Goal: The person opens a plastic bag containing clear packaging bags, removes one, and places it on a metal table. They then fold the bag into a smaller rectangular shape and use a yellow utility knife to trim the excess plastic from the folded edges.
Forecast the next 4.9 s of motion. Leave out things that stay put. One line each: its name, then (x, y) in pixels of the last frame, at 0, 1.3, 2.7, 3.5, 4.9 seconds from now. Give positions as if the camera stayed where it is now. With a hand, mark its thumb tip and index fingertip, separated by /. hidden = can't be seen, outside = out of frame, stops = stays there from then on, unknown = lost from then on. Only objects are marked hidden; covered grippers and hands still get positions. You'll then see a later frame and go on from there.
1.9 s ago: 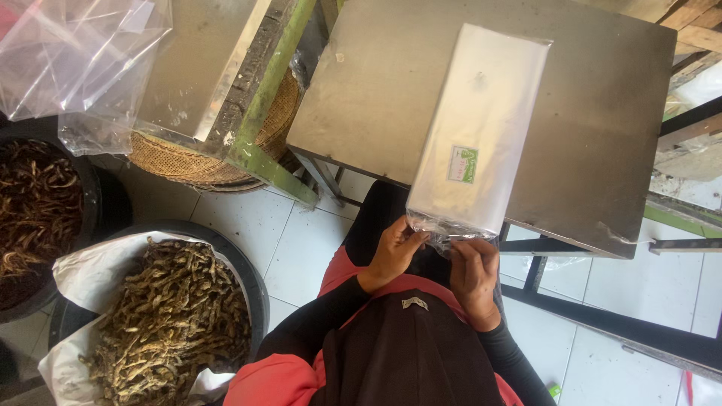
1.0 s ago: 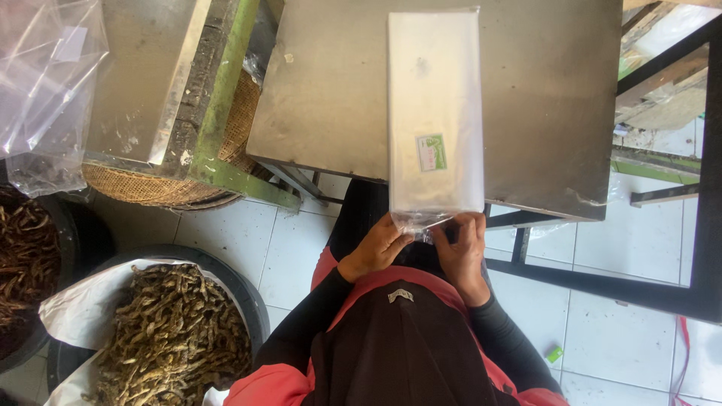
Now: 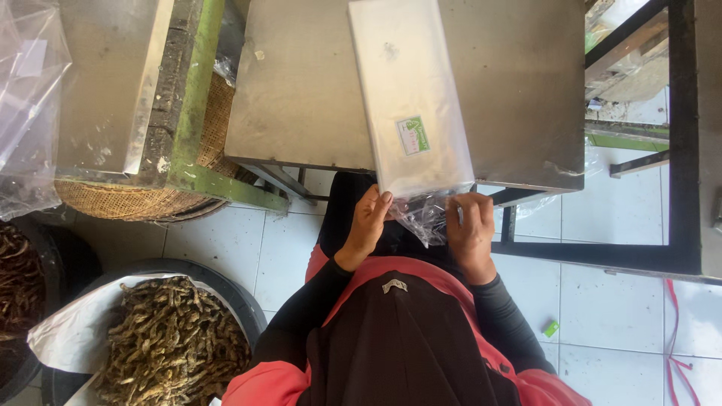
left hand: (387, 194)/(397, 194) (407, 220)/(405, 211) (418, 249)/(411, 247) (428, 258)/(434, 257) (383, 174)/(401, 173)
right hand: (449, 200)/(457, 197) (449, 223)/(460, 226) (444, 185)/(452, 176) (444, 192)/(458, 184) (472, 248)/(480, 250)

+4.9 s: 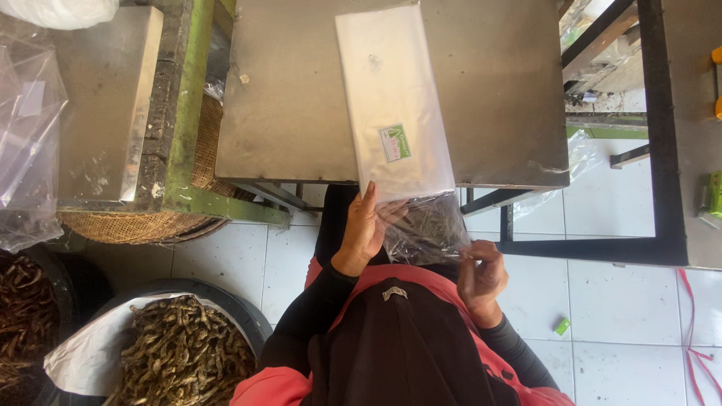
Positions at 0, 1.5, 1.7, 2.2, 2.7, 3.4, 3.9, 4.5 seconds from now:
wrapped pack of clear plastic bags: (395, 111) (393, 116) (386, 114) (389, 106) (383, 95) (369, 135) (352, 176) (348, 231)
left hand: (371, 185)/(390, 182) (403, 260)/(394, 261) (403, 258)/(397, 257) (374, 205)/(388, 206) (383, 186)/(393, 185) (257, 160)/(234, 142) (238, 188)/(245, 188) (254, 238)/(265, 231)
right hand: (464, 251)/(472, 252) (407, 232)/(387, 205) (393, 217)/(385, 180) (407, 209)/(397, 187) (398, 180)/(400, 157) (506, 157)/(502, 158) (440, 185)/(457, 174) (434, 204)/(431, 191)

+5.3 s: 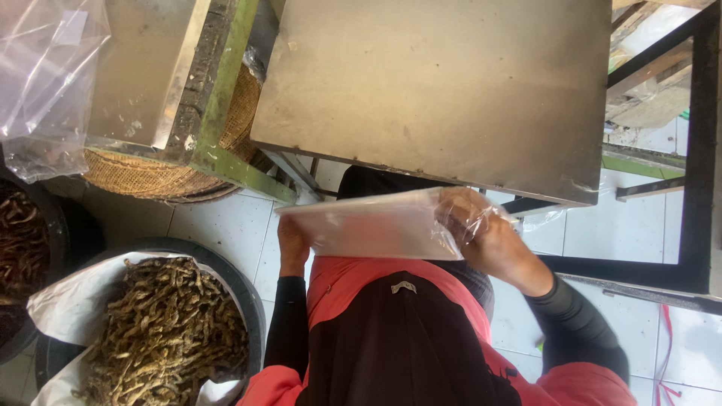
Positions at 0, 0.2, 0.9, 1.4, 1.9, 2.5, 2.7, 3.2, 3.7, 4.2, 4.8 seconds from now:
wrapped pack of clear plastic bags: (372, 226) (378, 217) (369, 222) (365, 216) (349, 211) (235, 148) (152, 106) (114, 100) stops
single clear plastic bag: hidden hidden (510, 203) (598, 156) (567, 50) (489, 56) (476, 57) (467, 60) (523, 132) (574, 60) (423, 211)
left hand: (285, 213)/(296, 205) (291, 209)/(307, 199) (284, 214)/(298, 206) (297, 224)/(300, 215) (271, 235)/(279, 226) (162, 246)/(177, 233) (90, 191)/(118, 165) (45, 206)/(11, 222) (352, 126)/(338, 107) (378, 94)/(401, 88) (325, 205)/(331, 203)
right hand: (444, 225)/(438, 209) (463, 216)/(448, 191) (623, 155)/(610, 150) (694, 89)/(678, 87) (716, 39)/(711, 35) (592, 101)/(592, 99) (592, 104)/(592, 101) (589, 119)/(587, 122) (711, 146)/(687, 153) outside (560, 257)/(478, 251)

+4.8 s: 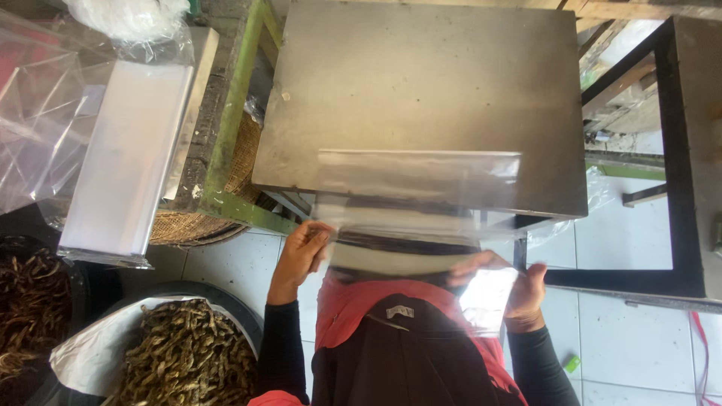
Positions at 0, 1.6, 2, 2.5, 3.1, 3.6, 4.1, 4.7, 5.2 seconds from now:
single clear plastic bag: (415, 231) (393, 196) (402, 190) (417, 161) (409, 64) (390, 118) (405, 141) (423, 159) (428, 158)
left hand: (325, 234)/(331, 231) (307, 243)/(313, 244) (313, 305)/(321, 289) (264, 289)/(266, 291) (322, 201)/(340, 188) (362, 211)/(368, 212) (375, 220)/(380, 224) (381, 230)/(385, 233) (369, 244)/(377, 248)
right hand: (548, 264)/(471, 265) (488, 114)/(497, 91) (444, 119)/(460, 87) (498, 80)/(510, 69) (433, 115)/(424, 110) (425, 232)/(429, 215) (479, 231)/(501, 223) (536, 239)/(534, 241) (529, 245)/(525, 246)

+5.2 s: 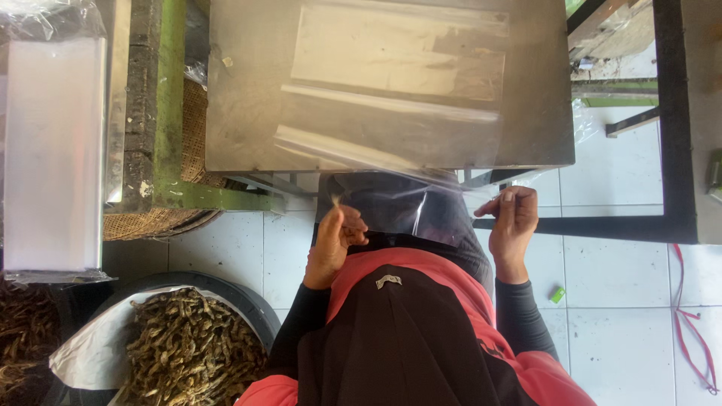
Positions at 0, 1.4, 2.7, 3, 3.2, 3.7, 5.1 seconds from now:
single clear plastic bag: (393, 111) (373, 105) (379, 109) (376, 109) (382, 109) (409, 113) (544, 139)
left hand: (341, 214)/(351, 216) (403, 210)/(414, 209) (327, 228)/(328, 221) (334, 219)/(340, 216) (355, 221)/(351, 221) (373, 175)/(364, 153) (508, 319)/(536, 321)
right hand: (508, 194)/(505, 195) (477, 191)/(476, 192) (453, 199)/(449, 193) (451, 204)/(452, 193) (461, 217)/(505, 204) (475, 167)/(480, 167) outside

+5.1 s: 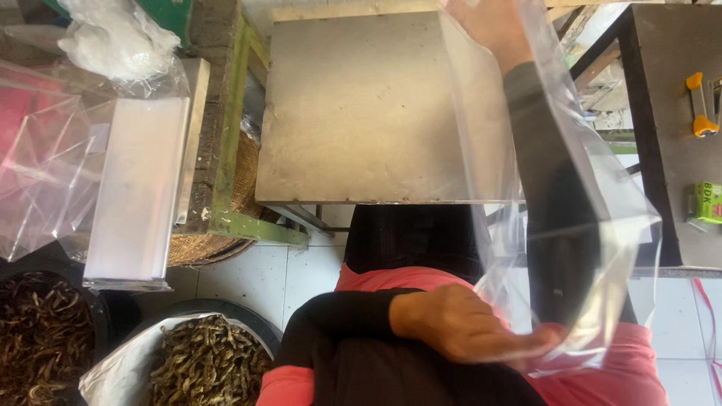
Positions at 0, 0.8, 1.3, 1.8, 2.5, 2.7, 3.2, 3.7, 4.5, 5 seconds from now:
single clear plastic bag: (541, 186) (400, 160) (403, 134) (417, 136) (402, 128) (412, 133) (422, 134) (440, 143) (424, 119) (433, 143)
left hand: (517, 339)/(539, 335) (407, 208)/(384, 181) (317, 6)/outside (375, 79)/(342, 69) (334, 66)/(293, 63) (345, 83)/(310, 71) (387, 110)/(360, 92) (429, 158)/(418, 127) (356, 64)/(320, 47) (343, 96)/(365, 83)
right hand: (449, 6)/outside (360, 63)/(374, 38) (378, 52)/(386, 26) (405, 67)/(434, 23) (386, 63)/(410, 11) (426, 64)/(460, 22) (444, 105)/(470, 83) (416, 21)/(443, 2) (463, 51)/(491, 9) (443, 128)/(472, 101)

